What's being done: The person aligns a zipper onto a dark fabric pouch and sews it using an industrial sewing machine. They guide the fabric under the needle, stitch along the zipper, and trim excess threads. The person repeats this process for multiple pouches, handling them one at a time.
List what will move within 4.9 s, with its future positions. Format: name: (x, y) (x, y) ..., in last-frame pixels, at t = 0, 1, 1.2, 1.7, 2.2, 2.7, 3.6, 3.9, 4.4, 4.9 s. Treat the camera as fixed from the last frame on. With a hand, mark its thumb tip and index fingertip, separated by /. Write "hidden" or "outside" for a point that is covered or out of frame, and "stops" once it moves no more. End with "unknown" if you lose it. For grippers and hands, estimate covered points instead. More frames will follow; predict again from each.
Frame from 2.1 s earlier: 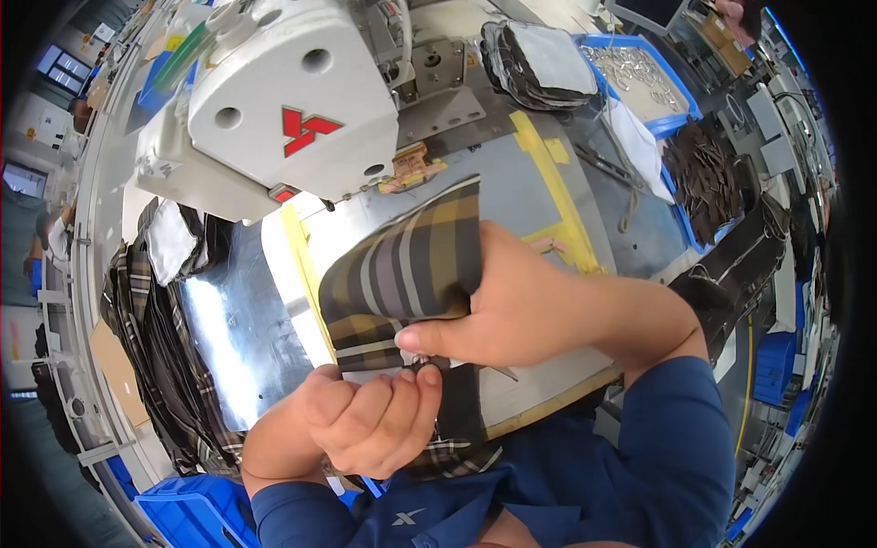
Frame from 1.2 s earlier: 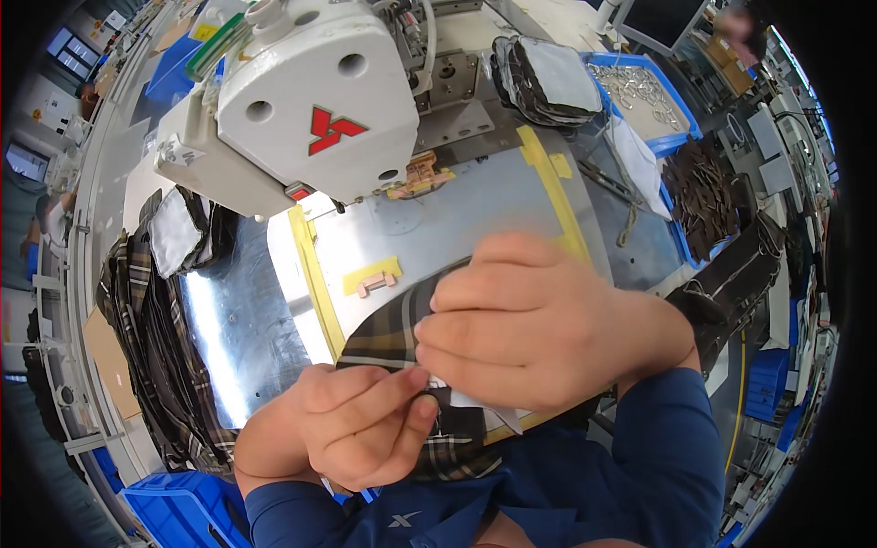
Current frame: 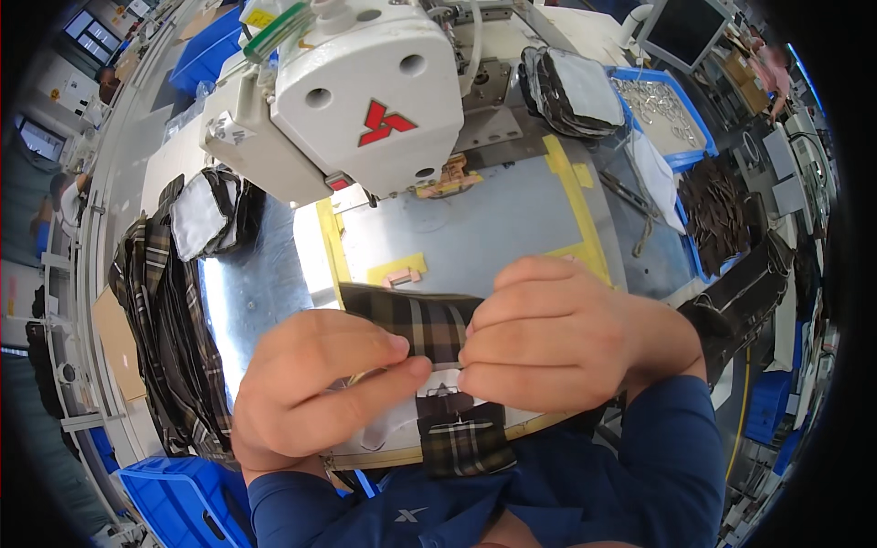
long dark zipper panel with plaid lining: (441, 378) (459, 378) (454, 374) (465, 331) (484, 314) (485, 299) (486, 307) (479, 298) (488, 305) (511, 307)
left hand: (404, 378)/(409, 375) (450, 422)/(440, 379) (437, 396)/(438, 371) (448, 267)/(425, 231) (482, 307)/(452, 215) (484, 319)/(456, 222) (479, 313)/(454, 226) (470, 302)/(447, 221) (476, 296)/(459, 214) (506, 284)/(481, 217)
right hand: (489, 389)/(476, 370) (492, 386)/(483, 366) (484, 383)/(471, 369) (457, 218)/(469, 210) (467, 200)/(485, 194) (472, 197)/(493, 203) (469, 268)/(467, 228) (553, 163)/(559, 157) (689, 190)/(700, 190) (615, 144)/(615, 138)

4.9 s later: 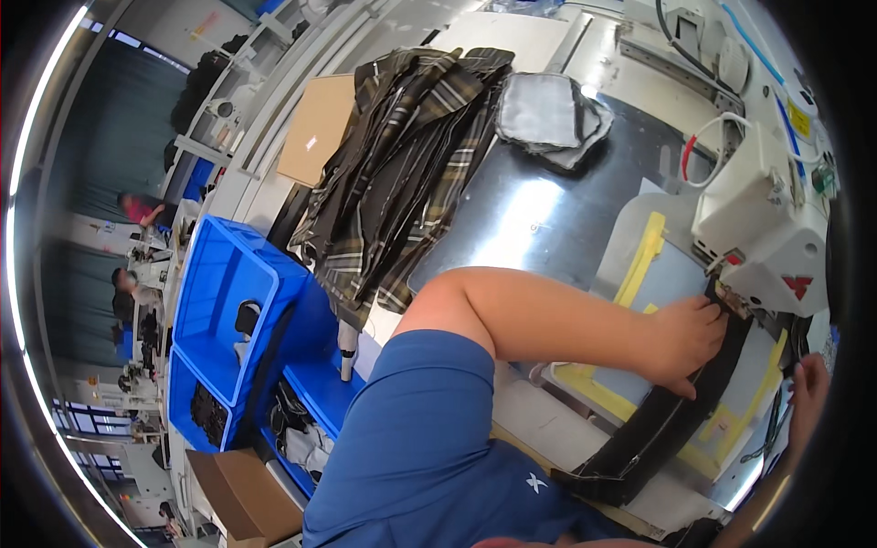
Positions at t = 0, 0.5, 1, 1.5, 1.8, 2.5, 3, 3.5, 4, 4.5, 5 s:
long dark zipper panel with plaid lining: (671, 411) (668, 406) (675, 406) (677, 406) (678, 405) (675, 401) (662, 396) (657, 390) (658, 391) (659, 381) (668, 390)
small dark brown fabric tab: (799, 342) (769, 342) (725, 339) (719, 339) (721, 337) (715, 320) hidden hidden hidden hidden hidden
left hand: (684, 393)/(716, 334) (672, 394)/(699, 355) (667, 397)/(697, 355) (667, 398)/(699, 355) (673, 394)/(706, 344) (672, 375)/(707, 322) (670, 366)/(698, 307) (666, 366)/(691, 307) (667, 365)/(691, 306) (661, 355)/(695, 297) (668, 367)/(705, 317)
right hand: (798, 373)/(800, 368) (730, 326)/(728, 327) (719, 348)/(722, 330) (713, 344)/(719, 323) (714, 341)/(720, 321) (713, 353)/(713, 342) (716, 337)/(710, 319) (708, 335)/(704, 315) (704, 338)/(703, 314) (699, 330)/(699, 309) unknown

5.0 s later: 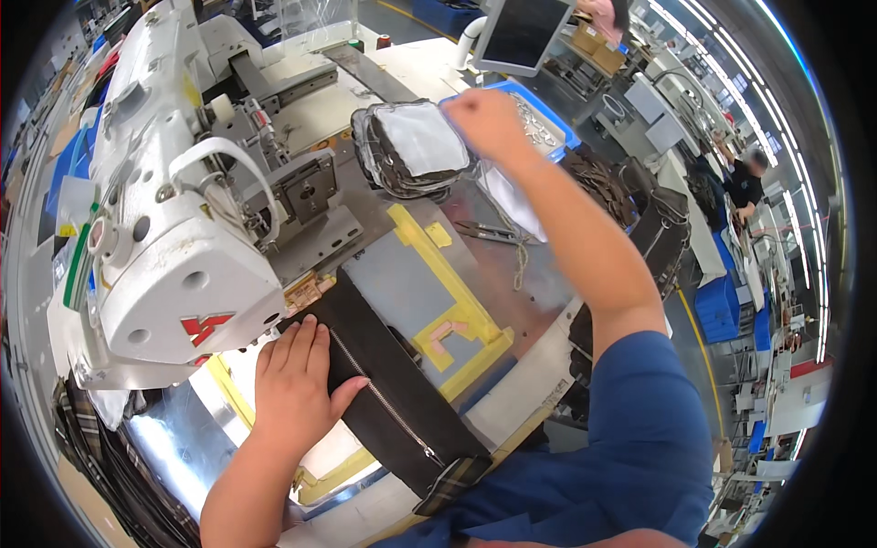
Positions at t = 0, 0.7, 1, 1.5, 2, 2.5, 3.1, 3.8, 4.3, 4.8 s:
long dark zipper panel with plaid lining: (378, 392) (388, 389) (390, 394) (394, 394) (387, 393) (386, 392) (387, 400) (364, 409) stops
metal D-ring: hidden (461, 122) (329, 324) (322, 320) hidden hidden hidden hidden hidden hidden
left hand: (357, 382)/(320, 329) (366, 383)/(341, 339) (368, 387)/(340, 331) (374, 396)/(335, 334) (366, 390)/(329, 325) (367, 390)/(330, 329) (354, 375)/(321, 326) (325, 371)/(298, 338) (332, 374)/(300, 330) (344, 381)/(295, 334)
right hand: (443, 106)/(450, 111) (449, 115)/(451, 112) (342, 312)/(331, 309) (341, 310)/(339, 305) (351, 311)/(334, 300) (359, 328)/(333, 304) (352, 319)/(344, 312) (333, 337)/(323, 325) (341, 340)/(325, 321) (331, 360)/(312, 320)

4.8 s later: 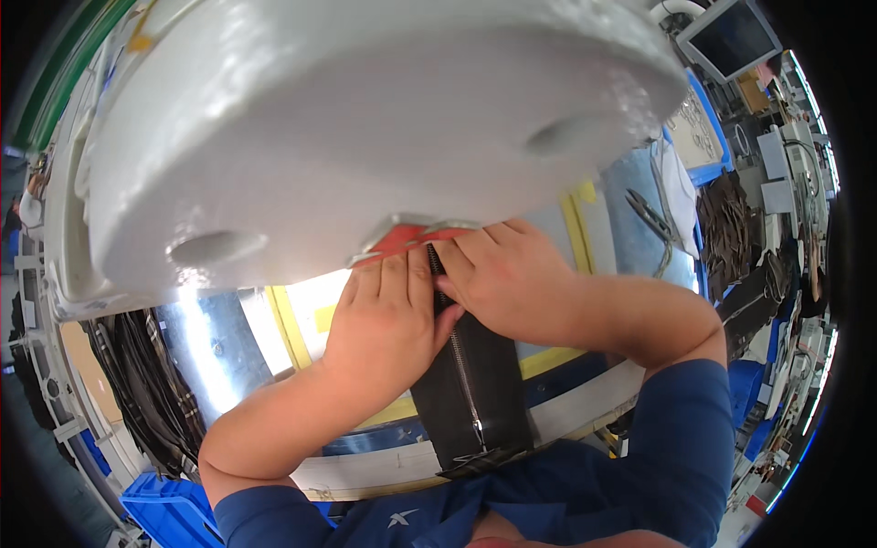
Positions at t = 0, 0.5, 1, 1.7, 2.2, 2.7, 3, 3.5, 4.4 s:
long dark zipper panel with plaid lining: (463, 359) (467, 370) (467, 369) (464, 366) (457, 354) (484, 406) stops
small zip pocket with white lining: hidden hidden hidden hidden (128, 254) (253, 363) (441, 369) (464, 339) (464, 345)
left hand: (446, 313)/(413, 241) (472, 347)/(411, 238) (471, 347)/(409, 230) (466, 336)/(415, 233) (219, 269)/(210, 244) (276, 413)/(281, 409) (442, 403)/(432, 369) (389, 302)/(402, 280) (413, 311)/(414, 295)
right hand: (447, 287)/(441, 232) (445, 302)/(437, 229) (443, 299)/(441, 234) (442, 298)/(437, 231) (437, 295)/(443, 211) (430, 348)/(404, 278) (457, 305)/(445, 271) (466, 288)/(469, 279) (464, 302)/(462, 296)

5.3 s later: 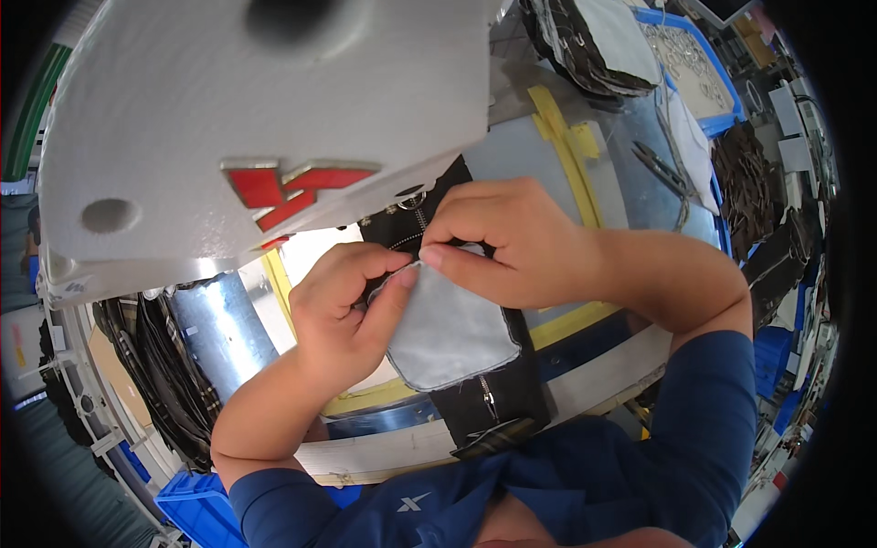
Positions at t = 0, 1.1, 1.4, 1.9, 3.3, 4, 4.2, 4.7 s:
long dark zipper panel with plaid lining: (484, 388) (484, 388) (471, 342) (473, 325) (482, 329) (478, 317) stops
small zip pocket with white lining: (448, 319) (446, 305) (434, 259) (426, 253) (420, 251) (412, 244) (413, 244) (433, 244)
left hand: (406, 274)/(398, 259) (390, 244)/(378, 245) (374, 209)/(363, 191) (356, 209)/(350, 189) (342, 214)/(343, 192) (317, 221)/(333, 199) (329, 207)/(326, 193) (359, 299)/(333, 251)
right hand: (436, 263)/(440, 251) (429, 232)/(443, 220) (425, 177)/(446, 171) (426, 178)/(438, 175) (438, 171)/(446, 166) (429, 172)/(450, 169) (430, 172)/(451, 168) (440, 173)/(464, 172)

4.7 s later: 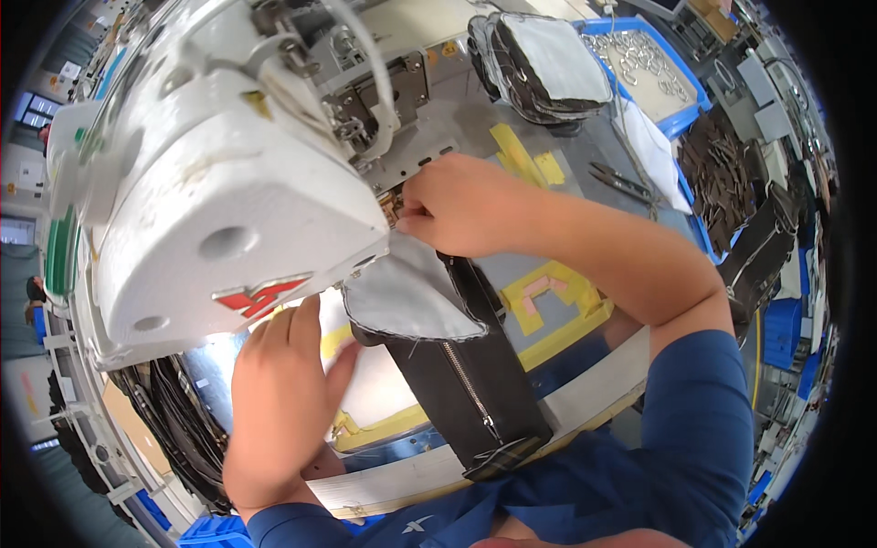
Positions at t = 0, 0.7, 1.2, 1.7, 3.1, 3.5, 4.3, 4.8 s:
long dark zipper panel with plaid lining: (455, 356) (455, 366) (447, 368) (449, 370) (463, 369) (494, 376) (413, 520) outside
small zip pocket with white lining: (411, 292) (436, 293) (423, 294) (421, 296) (425, 283) (438, 263) (451, 410) (457, 517)
left hand: (350, 349)/(322, 309) (440, 365)/(417, 288) (427, 370)/(398, 302) (421, 376)/(395, 304) (434, 361)/(439, 298) (456, 335)/(452, 313) (434, 505)/(413, 454) unknown
right hand: (409, 226)/(432, 221) (416, 220)/(415, 211) (415, 229)/(394, 210) (409, 233)/(394, 215) (422, 210)/(432, 205) (434, 211)/(455, 200) (508, 514)/(522, 490) (482, 511)/(431, 477)

